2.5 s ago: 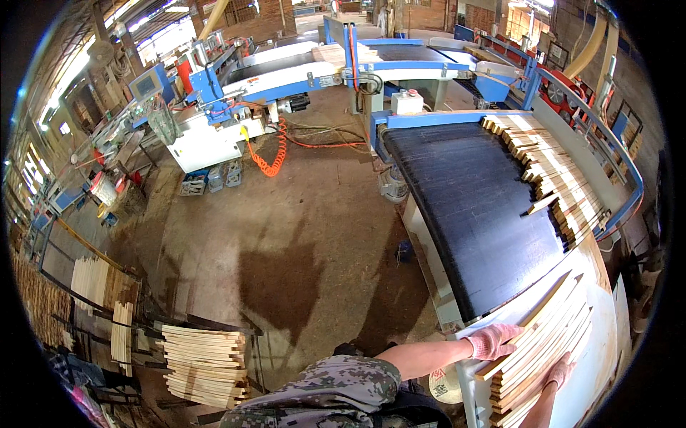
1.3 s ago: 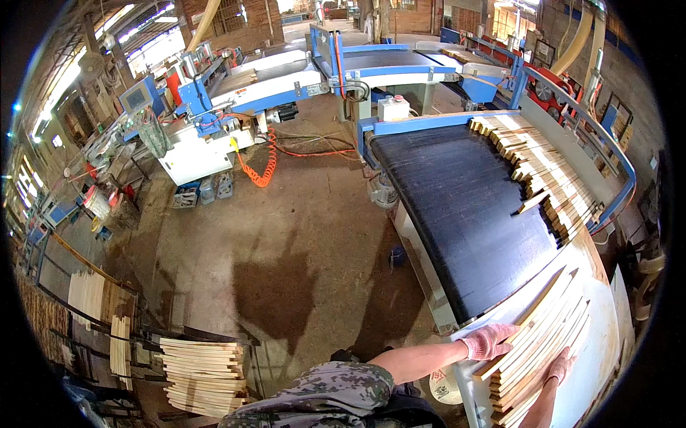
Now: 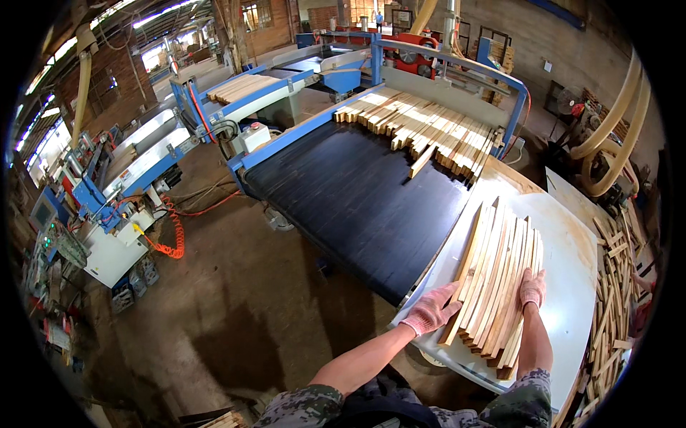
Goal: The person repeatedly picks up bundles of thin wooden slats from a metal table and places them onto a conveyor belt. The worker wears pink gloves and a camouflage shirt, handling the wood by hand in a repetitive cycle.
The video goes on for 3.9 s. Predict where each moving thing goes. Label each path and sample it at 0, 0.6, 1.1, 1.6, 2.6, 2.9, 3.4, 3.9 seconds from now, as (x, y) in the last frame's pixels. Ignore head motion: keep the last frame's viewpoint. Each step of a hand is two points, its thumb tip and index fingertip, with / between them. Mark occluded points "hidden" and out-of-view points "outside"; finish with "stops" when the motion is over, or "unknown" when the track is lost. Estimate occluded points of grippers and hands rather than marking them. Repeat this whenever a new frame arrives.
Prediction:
narrow bundle of wooden slats: (496, 285) (494, 283) (497, 283) (497, 282) (496, 281) (496, 280) (496, 267) (483, 258)
left hand: (459, 303)/(455, 282) (459, 302)/(455, 282) (457, 303)/(454, 283) (456, 305)/(454, 284) (458, 305)/(455, 283) (461, 308)/(459, 284) (466, 293)/(464, 265) (463, 276)/(457, 251)
right hand: (529, 269)/(545, 270) (529, 269)/(545, 269) (528, 270)/(544, 270) (529, 271)/(544, 272) (530, 270)/(544, 271) (532, 273)/(547, 275) (539, 276)/(549, 287) (529, 277)/(528, 296)

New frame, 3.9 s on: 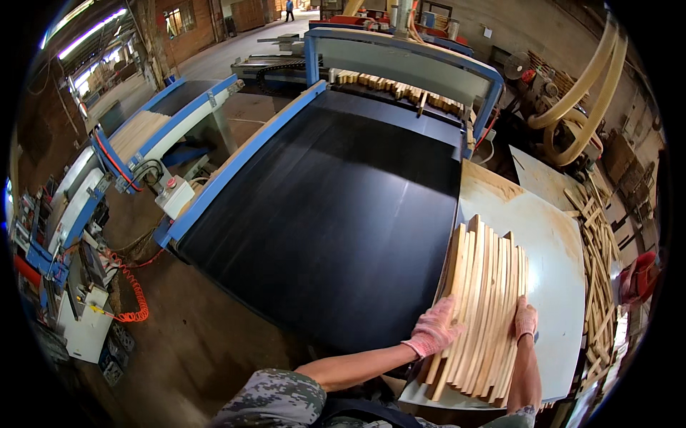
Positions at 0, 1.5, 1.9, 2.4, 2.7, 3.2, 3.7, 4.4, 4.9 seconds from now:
narrow bundle of wooden slats: (481, 308) (296, 236) stops
left hand: (459, 325)/(448, 295) (326, 379)/(340, 377) outside outside outside outside outside outside outside
right hand: (522, 297)/(522, 310) (305, 392)/(309, 386) outside outside outside outside outside outside outside

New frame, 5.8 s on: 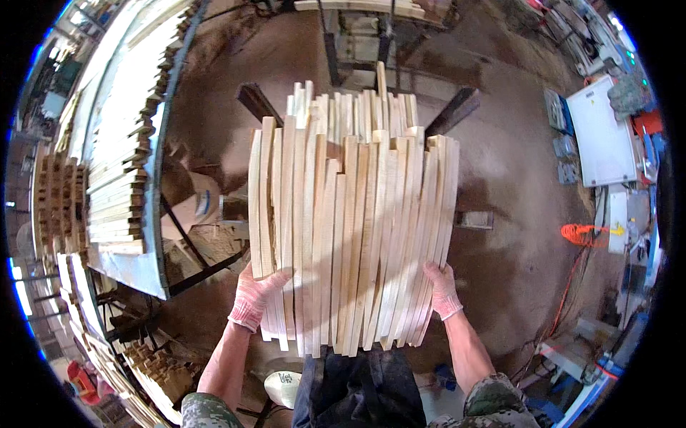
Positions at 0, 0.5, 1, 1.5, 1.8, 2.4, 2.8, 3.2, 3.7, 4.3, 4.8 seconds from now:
wide bundle of wooden slats: (349, 240) (307, 250) (198, 380) outside outside outside outside outside hidden hidden hidden
wide bundle of wooden slats with one protruding slat: (354, 112) (354, 112) (354, 112) (354, 112) (354, 112) (354, 112) (354, 112) (354, 112) (354, 112) (354, 112) (335, 178)
left hand: (290, 273)/(279, 257) (257, 343)/(237, 316) outside outside outside outside outside outside (333, 390)/(324, 379) (328, 292)/(324, 294) (297, 244)/(287, 249)
right hand: (425, 265)/(423, 260) (428, 251)/(422, 236) (284, 302)/(279, 281) outside/(250, 424) outside outside outside outside (356, 314)/(362, 311) (375, 255)/(386, 252) (381, 241)/(393, 242)

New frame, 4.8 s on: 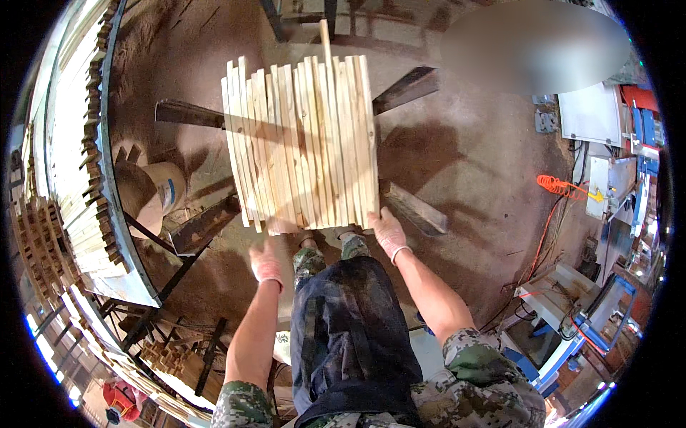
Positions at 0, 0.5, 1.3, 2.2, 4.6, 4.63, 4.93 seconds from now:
wide bundle of wooden slats with one protruding slat: (302, 144) (304, 147) (306, 164) (305, 196) outside outside outside
left hand: (273, 235)/(264, 239) (253, 202)/(260, 211) (254, 200)/(260, 204) (258, 227)/(258, 223) outside outside outside
right hand: (371, 212)/(384, 208) (370, 188)/(367, 193) (372, 190)/(368, 198) (363, 215)/(364, 211) (110, 384)/(121, 380) (114, 391)/(125, 386) (199, 427)/(202, 421)

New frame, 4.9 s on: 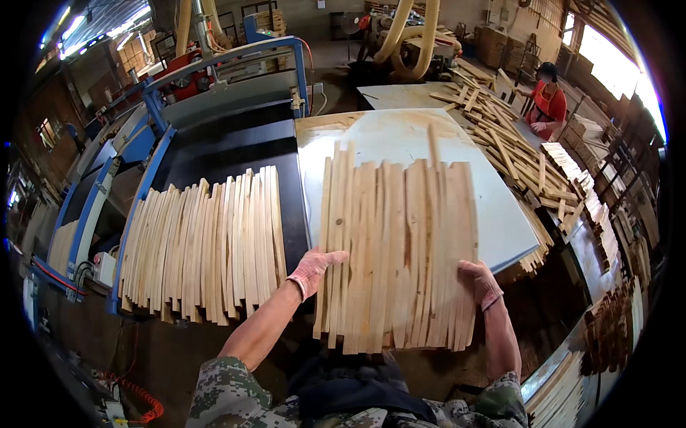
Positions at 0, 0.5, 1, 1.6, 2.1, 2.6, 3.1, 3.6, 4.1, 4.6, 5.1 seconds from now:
wide bundle of wooden slats with one protruding slat: (397, 255) (384, 221) (397, 220) stops
small bunch of a few wooden slats: hidden hidden (316, 231) (283, 226) (290, 233) (269, 154) stops
left hand: (345, 254)/(341, 247) (337, 231)/(323, 218) (337, 240)/(315, 221) (302, 239)/(277, 217) (302, 244)/(274, 223) (160, 281)/(140, 273) (119, 280)/(101, 273) (113, 285)/(105, 281) (249, 390)/(250, 390) (252, 386)/(255, 388) (261, 375)/(262, 376)
right hand: (462, 262)/(458, 264) (430, 204)/(430, 205) (444, 198)/(441, 202) (442, 202)/(440, 203) (438, 201)/(442, 189) (318, 243)/(329, 234) (329, 228)/(333, 225) (319, 236)/(320, 232) (315, 268)/(320, 258) (317, 265)/(322, 256) (323, 261)/(329, 250)

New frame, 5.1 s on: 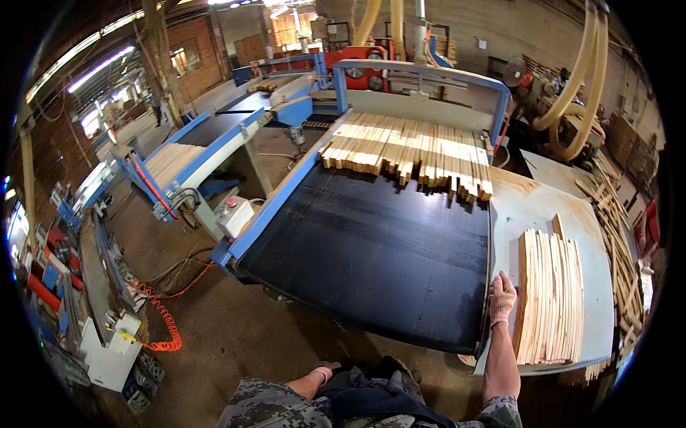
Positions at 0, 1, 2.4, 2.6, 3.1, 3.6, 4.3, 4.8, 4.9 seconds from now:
left hand: (340, 363)/(338, 364) (328, 390)/(324, 396) outside outside outside outside stops
right hand: (498, 277)/(501, 271) (507, 267)/(500, 257) (483, 267)/(484, 257) stops

